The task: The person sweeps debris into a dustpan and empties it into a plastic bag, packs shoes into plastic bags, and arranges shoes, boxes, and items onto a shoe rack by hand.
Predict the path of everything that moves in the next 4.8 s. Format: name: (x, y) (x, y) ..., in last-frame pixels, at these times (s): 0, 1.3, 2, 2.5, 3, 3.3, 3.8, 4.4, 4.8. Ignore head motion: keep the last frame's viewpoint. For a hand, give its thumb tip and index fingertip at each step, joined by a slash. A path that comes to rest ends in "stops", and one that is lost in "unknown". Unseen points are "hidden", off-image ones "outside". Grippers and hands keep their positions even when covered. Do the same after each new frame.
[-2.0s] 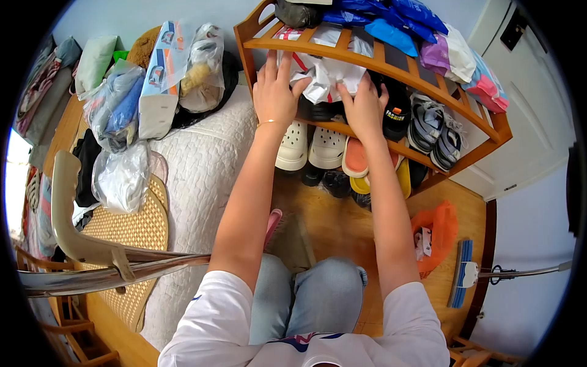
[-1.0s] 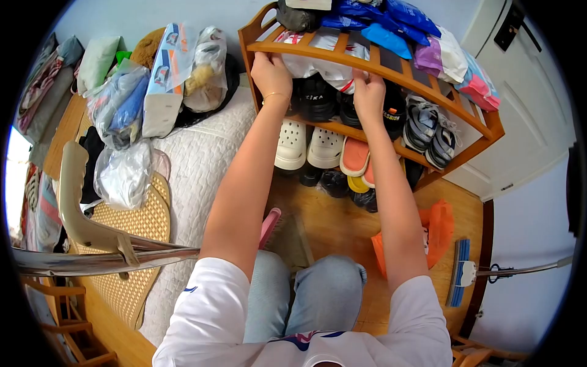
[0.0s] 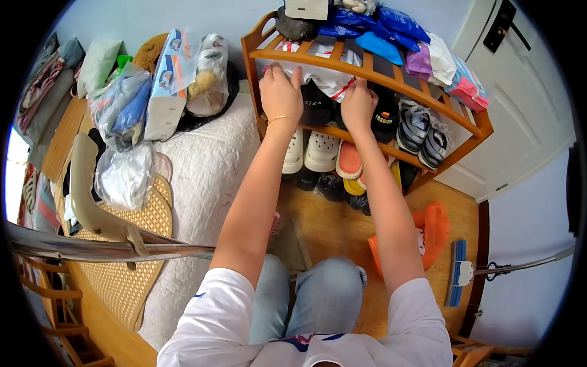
wooden shoe rack: (371, 87) (371, 87) (371, 87) (371, 87) (363, 91) (370, 121) (359, 128) (365, 128) (367, 128)
left hand: (299, 70)/(277, 65) (264, 107)/(248, 96) (395, 32)/(357, 6) unknown
right hand: (351, 85)/(355, 76) (315, 105)/(319, 100) (413, 48)/(406, 55) (493, 7)/(486, 24) (473, 34)/(467, 42) (485, 73)/(479, 86) (480, 73)/(467, 85) (474, 70)/(464, 82) (471, 60)/(472, 66)

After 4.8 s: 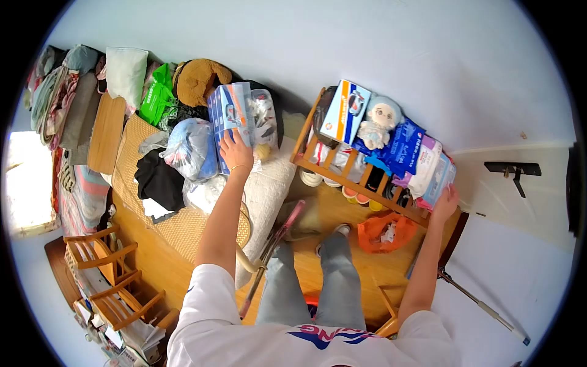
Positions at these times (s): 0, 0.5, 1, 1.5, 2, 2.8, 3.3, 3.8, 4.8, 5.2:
large blue and white tissue multipack: (231, 124) (232, 117) (228, 124) (248, 157) (440, 155) (438, 151) (424, 152) (424, 157) (417, 153) (415, 152)
plush doll with light blue hair: (379, 122) (379, 122) (379, 122) (379, 122) (379, 122) (379, 122) (379, 122) (381, 116) (369, 114) (369, 114)
left hand: (249, 145)/(237, 131) (254, 145)/(231, 131) (231, 139)/(227, 139) (206, 176)/(193, 177) (472, 138)/(472, 129) (443, 131)/(426, 103) (392, 110)/(392, 118) (394, 133)/(394, 120) (376, 132)/(373, 107) (362, 141)/(356, 107)
right hand: (446, 188)/(449, 185) (396, 195)/(396, 191) (392, 209)/(390, 207) (392, 209)/(394, 203) (469, 201)/(473, 191) (478, 192)/(473, 184) (464, 185)/(455, 184) stops

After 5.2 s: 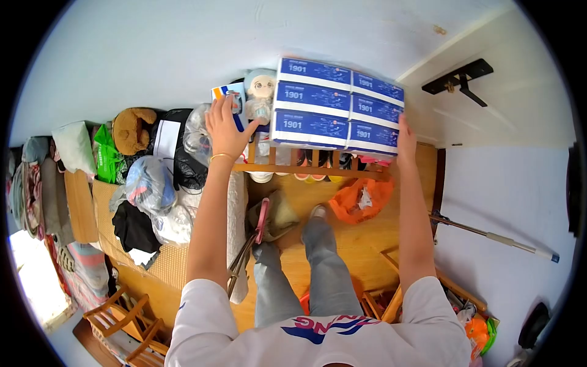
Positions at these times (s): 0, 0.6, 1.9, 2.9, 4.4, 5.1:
small McLaren tissue pack: (229, 106) (230, 103) (227, 104) (270, 94) stops
plush doll with light blue hair: (260, 95) (260, 95) (234, 91) (198, 119) (181, 159) (186, 126)
clear plastic bag of white, black and yellow items: (197, 133) (197, 133) (197, 133) (197, 133) (124, 193) (135, 205)
left hand: (256, 124)/(232, 97) (233, 134)/(233, 99) (220, 122)/(208, 107) (210, 125)/(206, 116) (114, 213)/(110, 212) (116, 227)/(114, 225)
right hand: (403, 116)/(396, 121) (284, 136)/(283, 118) (229, 108)/(246, 73) (204, 131)/(224, 93) (192, 167)/(198, 147) (198, 137)/(208, 121)

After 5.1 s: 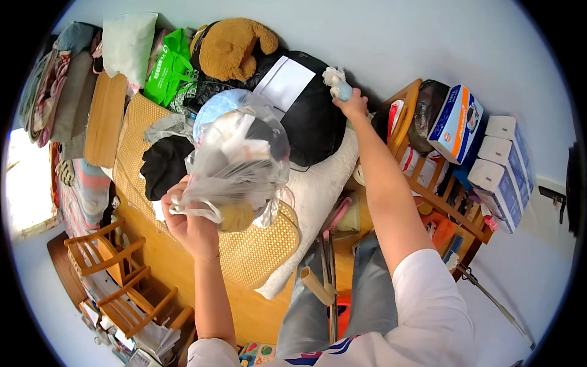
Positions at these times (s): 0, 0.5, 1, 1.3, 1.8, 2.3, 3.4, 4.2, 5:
small McLaren tissue pack: (456, 123) (456, 123) (456, 123) (456, 123) (456, 123) (456, 123) (422, 162) (510, 213) (517, 162)
plush doll with light blue hair: (338, 84) (288, 159) (288, 178) (290, 179) (295, 181) (302, 184) stops
clear plastic bag of white, black and yellow items: (238, 165) (186, 207) (234, 211) (316, 204) (456, 218) (456, 249) (487, 138) (472, 125) (473, 127)
left hand: (188, 196)/(183, 189) (152, 239)/(148, 233) (182, 242)/(176, 237) (247, 227)/(239, 222) (440, 198)/(435, 186) (454, 229)/(460, 219) (467, 99)/(459, 85) (460, 99)/(464, 84) (473, 159)/(487, 124)
right hand: (335, 104)/(355, 93) (293, 181)/(299, 173) (285, 176)/(293, 170) (340, 189)/(332, 180) (453, 203)/(439, 181) (449, 240)/(457, 212) (446, 203)/(465, 181) (527, 257)/(534, 226) (521, 195)/(537, 177)

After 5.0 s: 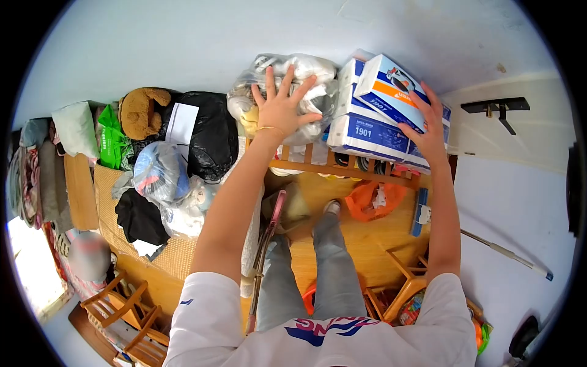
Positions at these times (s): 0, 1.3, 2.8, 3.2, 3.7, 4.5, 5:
large blue and white tissue multipack: (385, 119) (396, 126) (387, 119) (389, 118) (388, 118) (390, 126) (390, 124)
small McLaren tissue pack: (393, 92) (411, 114) stops
clear plastic bag of white, black and yellow items: (283, 96) (304, 106) (297, 101) (296, 106) (287, 112) stops
left hand: (319, 119)/(315, 79) (370, 91)/(357, 88) (263, 93)/(274, 95) (296, 135)/(268, 120) (323, 109)/(314, 76) (368, 129)/(356, 85) (362, 122)/(347, 80)
right hand: (402, 124)/(411, 94) (451, 146)/(435, 141) (442, 138)/(437, 138) (446, 141)/(447, 139) (439, 145)/(447, 144) (444, 139)/(447, 133) (440, 134)/(441, 131)

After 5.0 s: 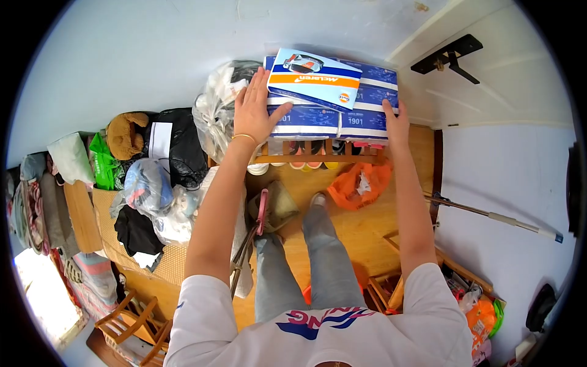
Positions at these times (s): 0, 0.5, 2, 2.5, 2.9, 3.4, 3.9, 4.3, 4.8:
large blue and white tissue multipack: (332, 103) (344, 111) (335, 105) (328, 99) stops
small McLaren tissue pack: (315, 80) (315, 80) (315, 80) (315, 80) (315, 80) (315, 80) (315, 80) (315, 80) (287, 72)
dark blue wet wipes pack: hidden (270, 87) (294, 159) (296, 158) (296, 158) (295, 171) (292, 151) (291, 149) (280, 152)
left hand: (290, 105)/(267, 71) (310, 122)/(279, 90) (288, 164)/(276, 165) (281, 129)/(271, 98) (282, 153)/(261, 138) (280, 169)/(277, 164) (276, 153)/(262, 137) (289, 166)/(291, 143) (257, 189)/(254, 170)
right hand: (386, 100)/(392, 98) (407, 112)/(397, 112) (392, 107)/(388, 101) (390, 90)/(382, 94) (406, 106)/(397, 105) (321, 170)/(319, 173) (313, 154)/(317, 158) (326, 146)/(335, 146) (321, 80)/(326, 47)

